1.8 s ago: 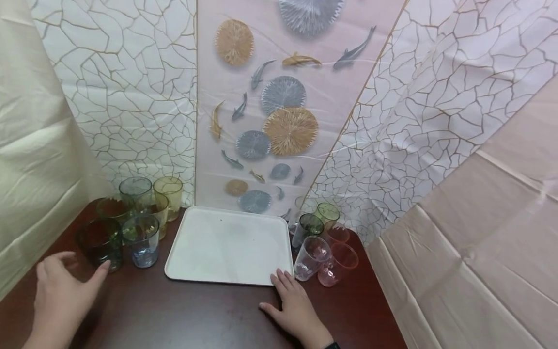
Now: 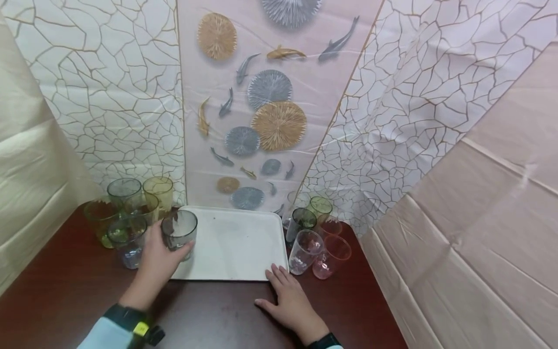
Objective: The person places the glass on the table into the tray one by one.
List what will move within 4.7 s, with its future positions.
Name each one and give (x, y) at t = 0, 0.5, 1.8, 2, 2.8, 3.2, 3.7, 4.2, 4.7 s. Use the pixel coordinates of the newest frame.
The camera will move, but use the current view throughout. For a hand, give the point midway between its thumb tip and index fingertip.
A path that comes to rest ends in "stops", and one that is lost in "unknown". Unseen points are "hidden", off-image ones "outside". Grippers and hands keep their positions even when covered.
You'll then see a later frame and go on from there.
wide smoky gray glass: (180, 233) (189, 204) (191, 197) stops
light blue glass: (129, 241) (129, 241) (129, 241) (129, 241) (129, 241) (129, 241) (129, 239) (143, 235) (176, 220)
left hand: (185, 229) (193, 200) (194, 196) (194, 198) (153, 261) (130, 244) (132, 236) (147, 230) (180, 216)

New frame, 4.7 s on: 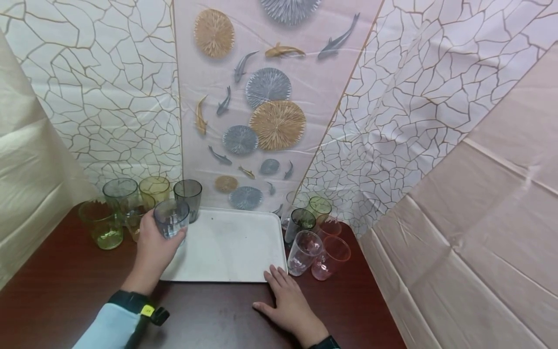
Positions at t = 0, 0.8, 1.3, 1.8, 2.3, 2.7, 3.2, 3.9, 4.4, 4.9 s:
wide green glass: (101, 225) (101, 225) (101, 225) (101, 225) (101, 225) (98, 224) (96, 225) (144, 240) (171, 247) (170, 248)
left hand: (176, 216) (182, 215) (183, 214) (177, 222) (107, 227) (102, 217) (104, 218) (152, 233) (177, 238) (175, 242)

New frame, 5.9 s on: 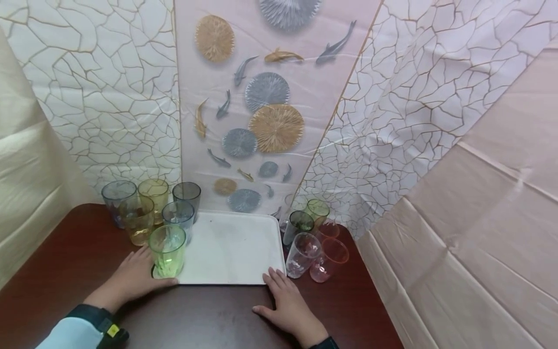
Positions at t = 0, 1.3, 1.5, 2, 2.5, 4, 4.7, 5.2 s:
clear glass: (303, 255) (303, 254) (303, 253) (290, 246) (232, 219) (211, 208) (203, 205) (203, 205)
right hand: (264, 288) (310, 250) (308, 248) (293, 241) (241, 212) (224, 203) (291, 265) (344, 261)

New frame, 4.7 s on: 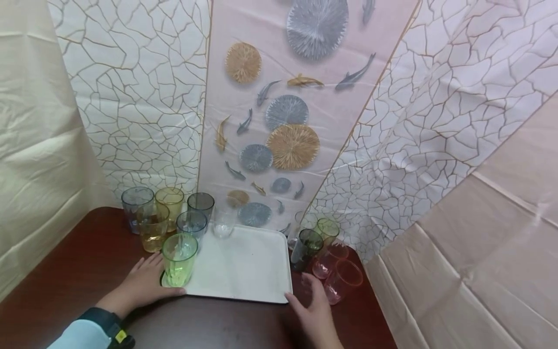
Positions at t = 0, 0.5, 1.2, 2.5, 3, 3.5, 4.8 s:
pink glass: (344, 281) (343, 283) (340, 283) (229, 236) (220, 240) stops
right hand: (300, 281) (353, 281) (343, 276) (235, 229) (227, 233) (228, 235) (343, 257)

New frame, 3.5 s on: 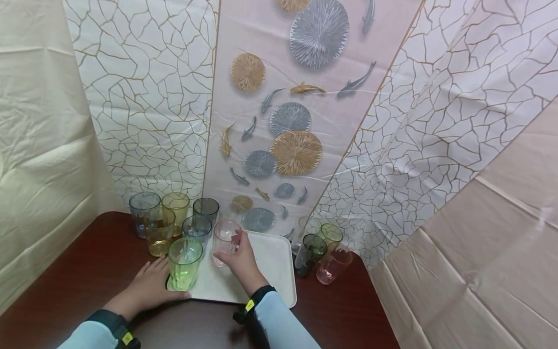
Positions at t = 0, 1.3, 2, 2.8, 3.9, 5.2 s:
pink glass: (334, 265) (335, 266) (335, 269) (294, 270) (225, 264) (218, 269)
right hand: (232, 239) (347, 262) (340, 260) (297, 266) (227, 258) (229, 263)

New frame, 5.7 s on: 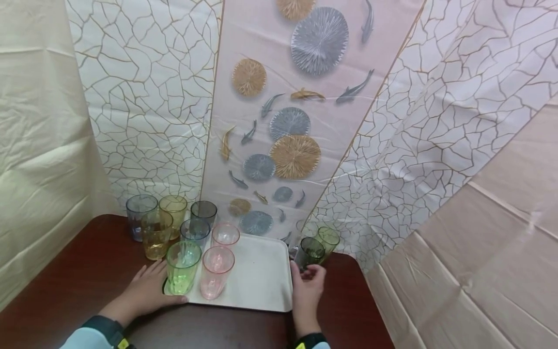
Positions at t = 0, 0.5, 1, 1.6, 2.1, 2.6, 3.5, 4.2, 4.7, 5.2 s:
narrow dark gray glass: (309, 254) (310, 255) (310, 255) (285, 244) (258, 227) (255, 229) stops
right hand: (304, 262) (314, 254) (313, 254) (290, 240) (262, 225) (260, 225) (266, 232) (329, 255) (331, 244) (332, 246)

